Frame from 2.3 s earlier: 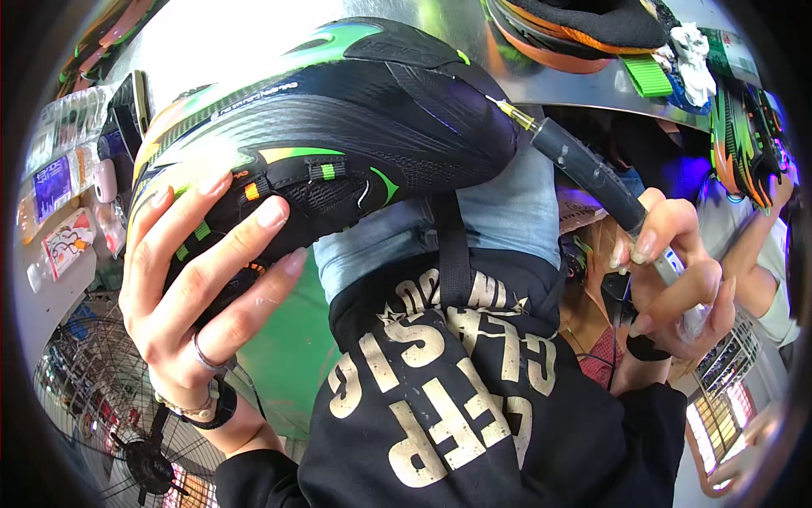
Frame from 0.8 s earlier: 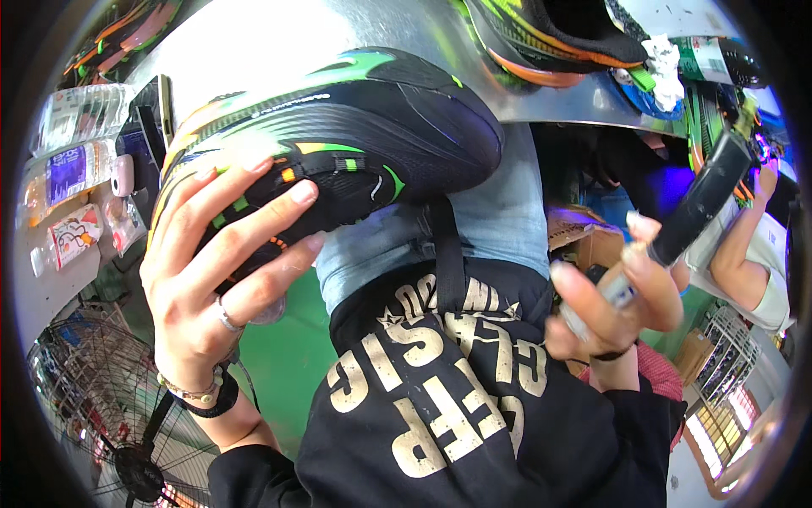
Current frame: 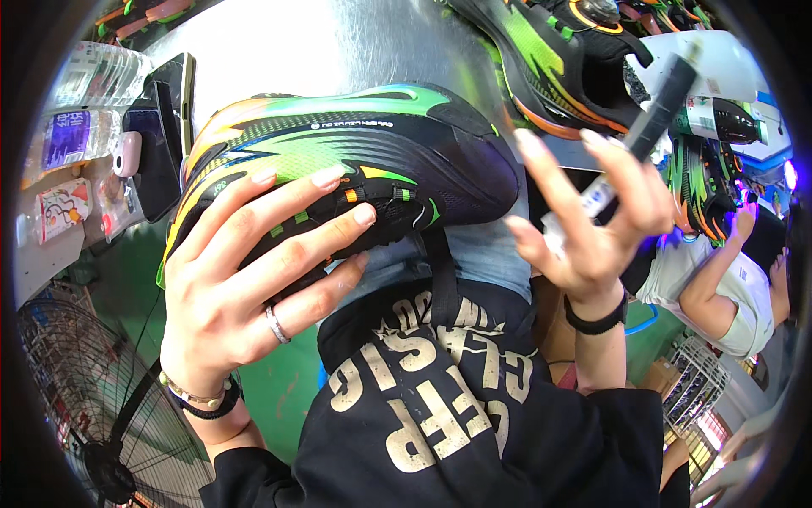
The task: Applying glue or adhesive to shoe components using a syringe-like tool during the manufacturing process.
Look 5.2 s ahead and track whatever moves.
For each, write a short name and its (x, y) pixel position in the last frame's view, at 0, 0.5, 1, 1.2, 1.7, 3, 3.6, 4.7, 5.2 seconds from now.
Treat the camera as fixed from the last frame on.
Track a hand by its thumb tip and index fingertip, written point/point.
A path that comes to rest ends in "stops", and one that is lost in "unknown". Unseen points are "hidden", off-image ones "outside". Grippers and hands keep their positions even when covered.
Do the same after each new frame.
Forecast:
black, green and orange sneaker: (374, 164) (367, 160) (371, 147) (379, 142) (266, 48) (338, 53) (352, 57) (387, 197) (413, 187)
black syringe: (653, 124) (727, 154) (667, 54) stops
clear syringe with yellow tip: hidden (629, 69) (629, 69) (629, 69) (629, 69) (636, 75) (665, 116) (697, 187) (693, 188)
right hand: (508, 220)/(535, 148) (672, 180)/(684, 139) (645, 114)/(628, 74) (645, 107)/(641, 77) (590, 135)/(614, 112) (603, 139)/(607, 105) (639, 180)/(629, 150) (718, 196)/(680, 185) (715, 224)/(681, 209)

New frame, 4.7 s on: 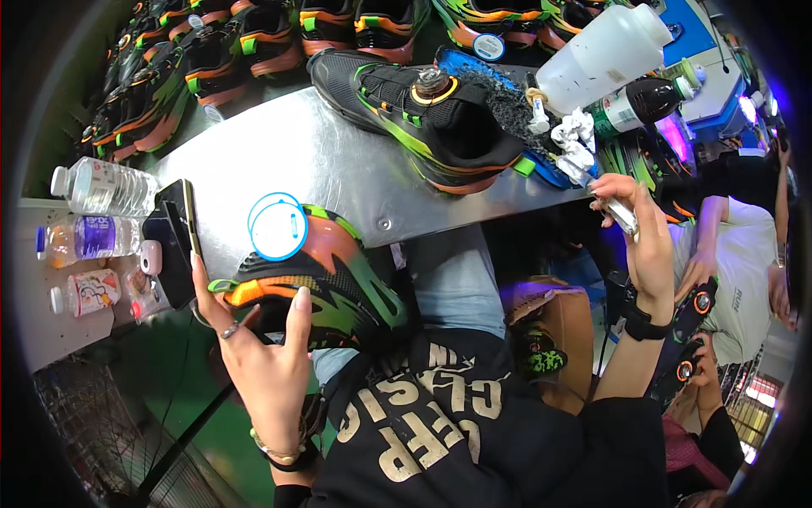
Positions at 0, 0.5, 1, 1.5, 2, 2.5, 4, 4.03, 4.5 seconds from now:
black, green and orange sneaker: (324, 286) (334, 278) (318, 274) (346, 249) (363, 262) (359, 258) (345, 266) (346, 265) (335, 266)
clear syringe with yellow tip: (599, 193) (600, 200) (598, 205) (611, 204) (646, 196) (470, 118) (448, 186) (466, 185) (523, 228)
left hand: (298, 297)/(200, 254) (298, 276)/(295, 246) (271, 300)/(241, 282) (392, 305)/(354, 267) (415, 329)/(403, 300) (416, 320)/(389, 269) (379, 315)/(346, 310) (379, 312)/(349, 311) (346, 354)/(285, 302)
right hand: (639, 187)/(598, 194) (647, 215)/(606, 216) (644, 229)/(603, 218) (693, 231)/(622, 221) (722, 195)/(651, 199) unknown

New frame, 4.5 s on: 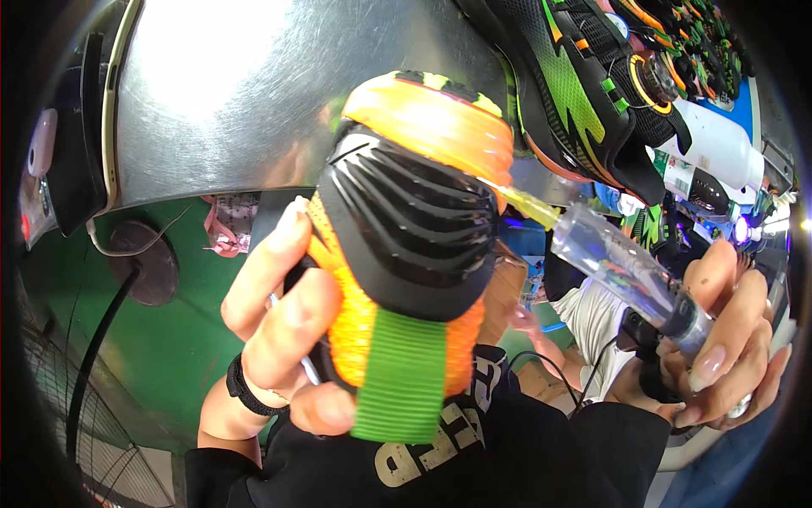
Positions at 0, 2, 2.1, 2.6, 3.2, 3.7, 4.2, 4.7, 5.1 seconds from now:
black, green and orange sneaker: (412, 229) (333, 220) (320, 217) (301, 159) (282, 8) (364, 92) (268, 18) (260, 22) (260, 22)
black, green and orange sneaker: (590, 89) (590, 89) (590, 89) (590, 89) (590, 89) (590, 89) (590, 89) (581, 111) (635, 337)
clear syringe with yellow tip: (634, 277) (629, 277) (662, 275) (680, 279) (687, 258) (680, 260) (654, 244) (639, 210) (642, 233)
left hand: (385, 367)/(327, 309) (376, 311)/(191, 374) (362, 303)/(152, 333) unknown

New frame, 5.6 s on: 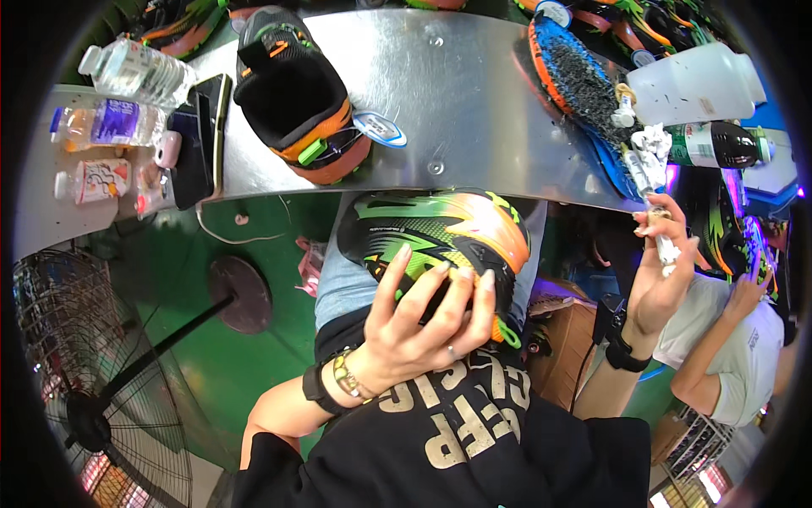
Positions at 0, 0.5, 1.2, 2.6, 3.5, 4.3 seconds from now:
black, green and orange sneaker: (438, 254) (432, 238) (412, 239) (421, 235) (434, 236) (406, 240)
clear syringe with yellow tip: (650, 201) (662, 205) (545, 239) (498, 130) (507, 109) (507, 109)
crumpled white tissue: (652, 144) (652, 144) (652, 144) (652, 144) (652, 144) (443, 175)
left hand: (458, 284)/(481, 280) (475, 290)/(502, 281) (491, 296)/(513, 272) (484, 293)/(509, 280) stops
right hand: (692, 242)/(646, 231) (734, 248)/(668, 223) (714, 241)/(637, 355) (526, 233)/(490, 200) (661, 161)/(666, 161) (497, 213)/(465, 204)

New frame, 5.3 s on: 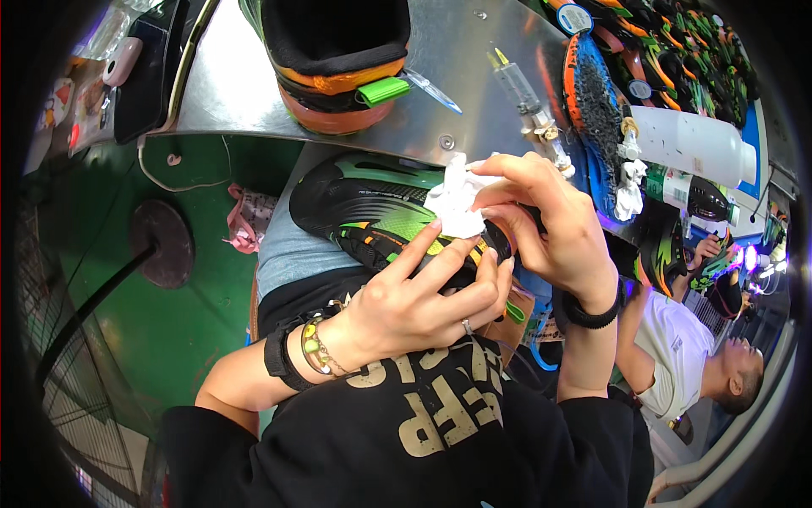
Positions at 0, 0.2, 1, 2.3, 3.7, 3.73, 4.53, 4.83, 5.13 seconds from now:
black, green and orange sneaker: (393, 222) (401, 220) (415, 225) (420, 221) (414, 221) (414, 221) (439, 226) (455, 235) (456, 239)
clear syringe with yellow tip: (527, 104) (527, 104) (527, 104) (568, 258) (555, 257) (555, 257) (550, 297) (548, 313) (542, 335)
crumpled white tissue: (457, 199) (486, 179) (625, 79) stops
left hand: (473, 278)/(502, 271) (462, 269)/(497, 271) (460, 274)/(494, 275) (466, 276)/(496, 273) (474, 279)/(502, 273) (473, 278)/(501, 273) (441, 266)/(484, 262) (435, 263)/(477, 244) (428, 261)/(474, 229)
right hand: (497, 204)/(477, 174) (535, 182)/(532, 145) (522, 202)/(512, 147) (728, 297)/(620, 374) (700, 265)/(623, 367) (699, 266)/(622, 368) (661, 363)/(579, 409) (623, 397)/(540, 421) (579, 422)/(507, 425)

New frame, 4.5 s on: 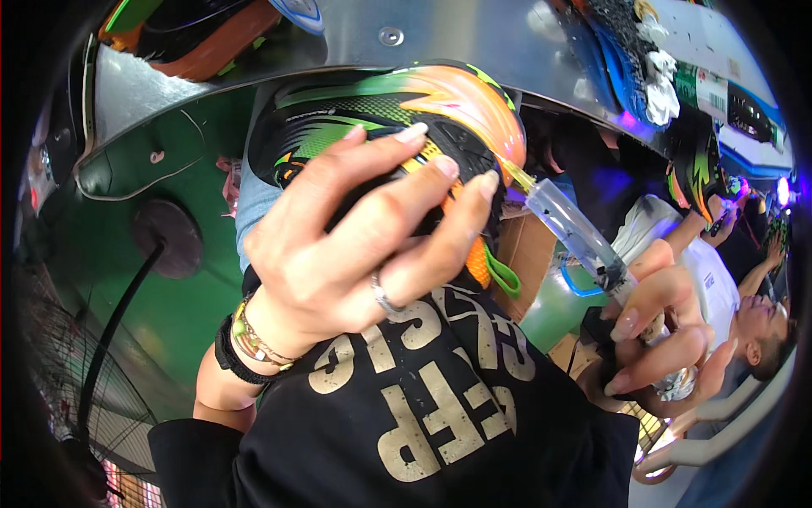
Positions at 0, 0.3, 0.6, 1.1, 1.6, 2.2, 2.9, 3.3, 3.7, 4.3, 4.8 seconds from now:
black, green and orange sneaker: (406, 146) (428, 154) (430, 160) (413, 151) (410, 151) (490, 181) (529, 140) (472, 77) (498, 33) (455, 23) (664, 333)
clear syringe with yellow tip: (586, 244) (577, 270) (563, 303) (526, 302) (511, 299) (674, 307) (744, 136) outside stops
crumpled white tissue: outside outside outside outside outside outside outside outside outside hidden (670, 69)
left hand: (423, 200)/(478, 189) (414, 198)/(458, 164) (403, 197)/(445, 140) (372, 184)/(425, 110) (370, 180)/(420, 110) (458, 296)/outside (535, 221)/outside (504, 216)/outside (477, 249)/outside (470, 223)/outside (559, 424)/outside
right hand: (729, 348)/(620, 399) (677, 386)/(570, 409) (618, 411)/(529, 408) (546, 403)/(487, 356) (523, 391)/(470, 340) (586, 418)/(556, 353) (704, 294)/(650, 191) (545, 57)/outside outside unknown

